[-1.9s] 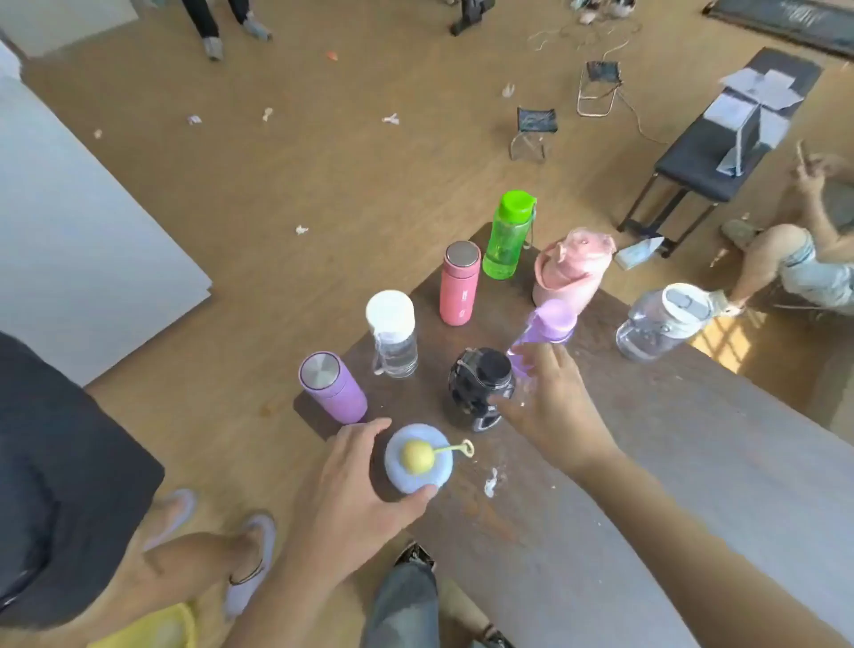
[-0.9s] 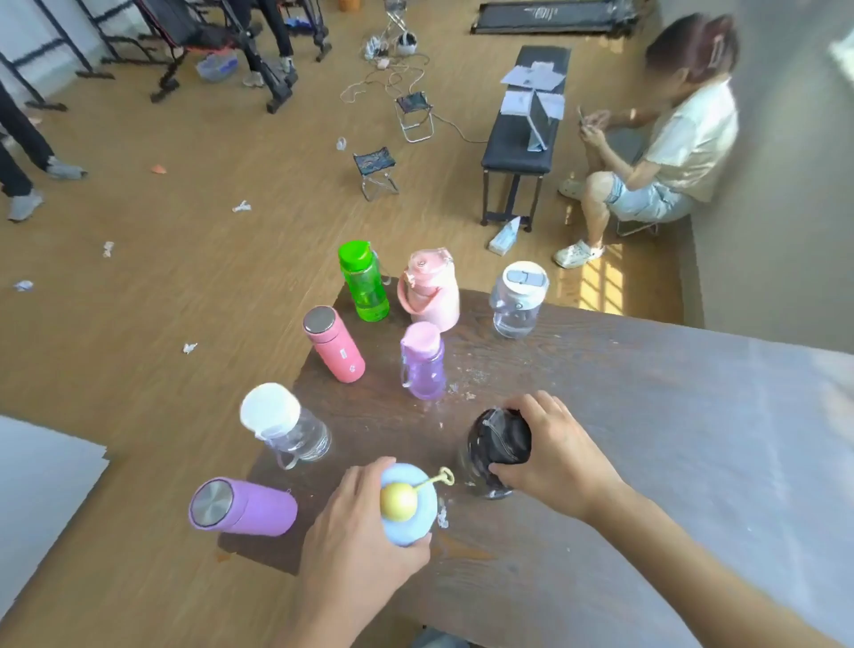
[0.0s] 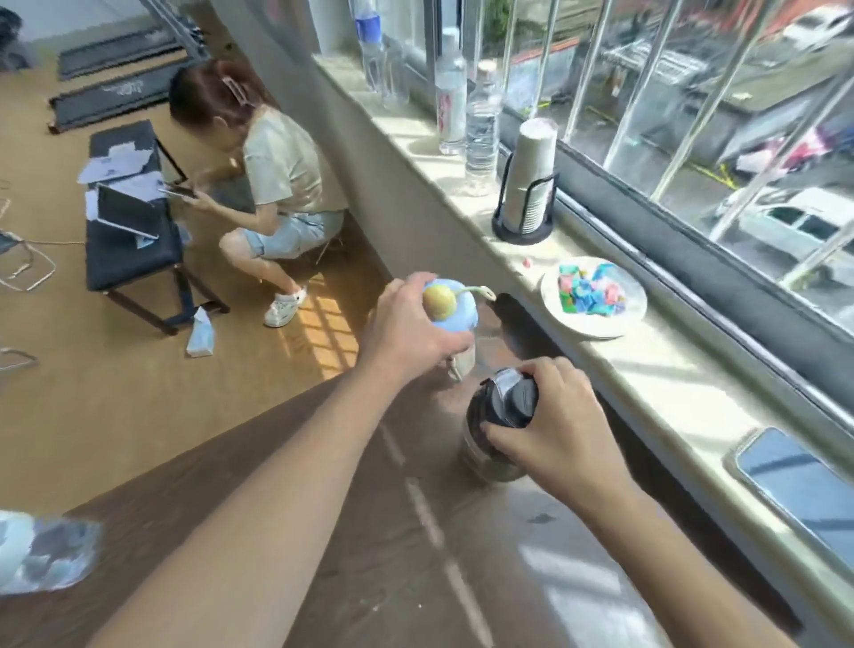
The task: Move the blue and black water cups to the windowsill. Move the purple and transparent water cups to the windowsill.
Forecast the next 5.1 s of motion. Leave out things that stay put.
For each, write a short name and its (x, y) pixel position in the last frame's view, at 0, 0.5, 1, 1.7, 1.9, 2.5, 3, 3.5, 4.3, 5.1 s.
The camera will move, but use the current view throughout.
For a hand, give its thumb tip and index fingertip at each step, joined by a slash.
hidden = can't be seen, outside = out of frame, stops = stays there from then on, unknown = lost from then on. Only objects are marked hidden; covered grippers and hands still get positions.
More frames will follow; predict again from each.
blue-lidded bottle with yellow knob: (452, 327) (501, 315) (500, 316) stops
black bottle: (502, 425) (542, 388) (543, 392) (552, 393) stops
translucent purple bottle: outside outside outside outside outside outside outside (342, 506) (653, 497) (658, 502)
wide clear bottle with white and grey lid: (40, 553) (40, 553) (40, 553) (40, 553) (40, 553) (45, 537) (111, 529) (470, 490) (695, 575) (680, 586)
left hand: (476, 335)/(443, 282) (522, 314)/(499, 273) (527, 323)/(488, 262) (136, 418)/(122, 382) outside outside outside (328, 554)/(335, 478) (685, 521)/(715, 472) (694, 535)/(707, 458)
right hand: (492, 427)/(516, 384) (534, 381)/(558, 343) (534, 386)/(570, 349) (220, 447)/(237, 371) outside/(11, 473) outside outside/(23, 525) (423, 579)/(470, 499) outside/(833, 603) outside/(793, 619)

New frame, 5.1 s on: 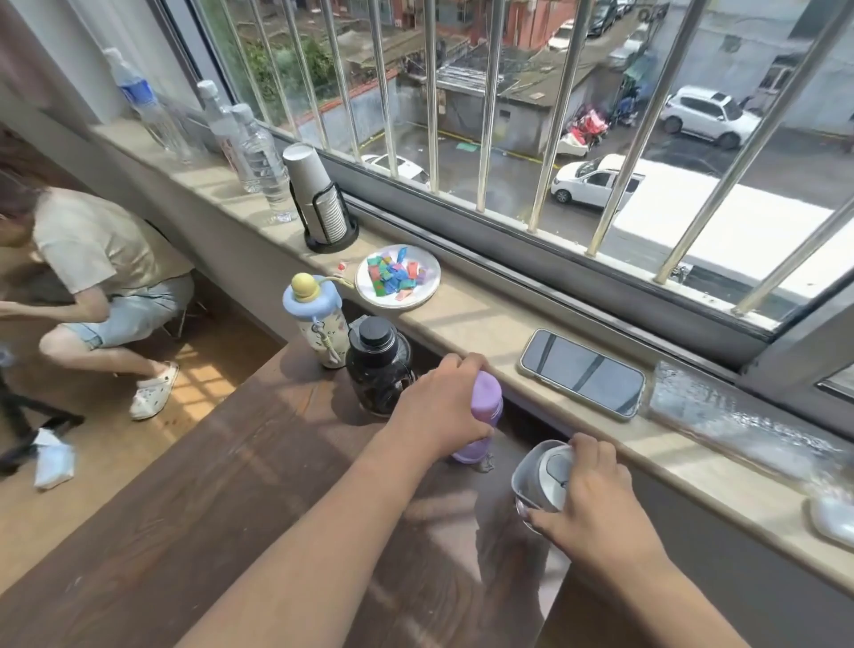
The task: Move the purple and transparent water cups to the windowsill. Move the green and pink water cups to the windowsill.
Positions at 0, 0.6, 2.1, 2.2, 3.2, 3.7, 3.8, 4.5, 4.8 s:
wide clear bottle with white and grey lid: (546, 484) (575, 463) stops
green bottle: hidden hidden outside outside (228, 406) (229, 396) stops
light pink jug with handle: outside outside outside outside (281, 463) (277, 461) (278, 461) (282, 455) (275, 457)
left hand: (487, 427)/(484, 367) (211, 514)/(188, 434) outside outside (232, 392)/(220, 342) (233, 381)/(217, 333) (236, 382)/(219, 336) (242, 374)/(220, 337) (237, 385)/(198, 333)
right hand: (516, 527)/(565, 456) (235, 586)/(253, 484) outside outside (246, 477)/(247, 425) (254, 473)/(250, 426) (255, 472)/(252, 427) (254, 470)/(261, 419) (244, 481)/(246, 398)

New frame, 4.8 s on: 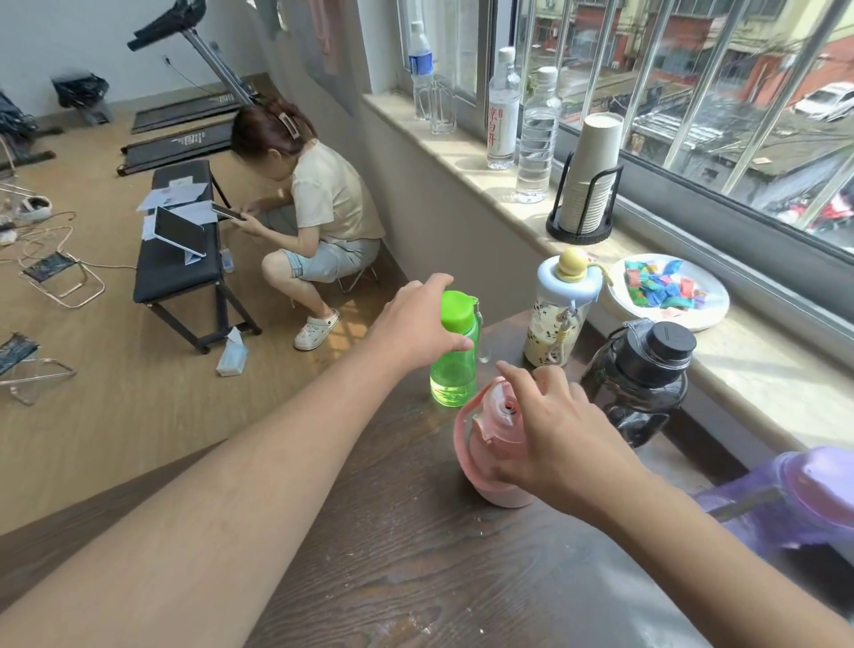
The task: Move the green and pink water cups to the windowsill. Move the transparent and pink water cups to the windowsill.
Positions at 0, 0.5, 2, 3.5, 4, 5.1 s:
clear cup with round white lid: hidden hidden outside (685, 615) (688, 611) hidden
left hand: (474, 345)/(449, 278) (157, 454)/(140, 394) outside outside/(699, 564) outside/(693, 558) outside
right hand: (479, 454)/(498, 362) (188, 526)/(182, 394) outside outside outside outside

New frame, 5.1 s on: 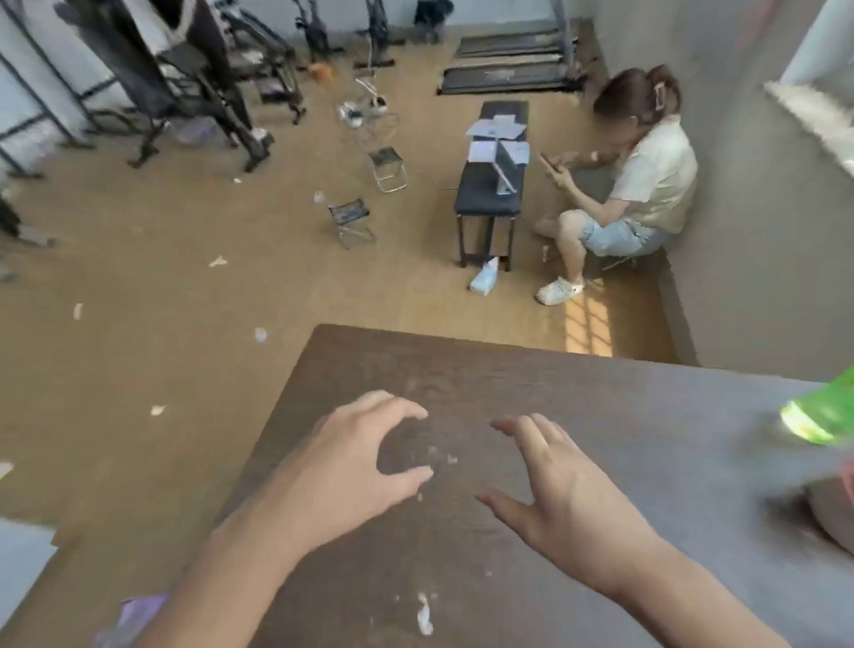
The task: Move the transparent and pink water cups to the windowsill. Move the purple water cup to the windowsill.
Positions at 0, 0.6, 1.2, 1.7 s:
purple thermos with steel cap: (136, 621) (136, 621) (236, 531) (631, 396)
left hand: (437, 471)/(433, 412) outside/(45, 596) (226, 572)/(227, 504) (625, 426)/(629, 371)
right hand: (478, 488)/(491, 420) outside/(119, 591) (219, 578)/(235, 512) (637, 419)/(647, 373)

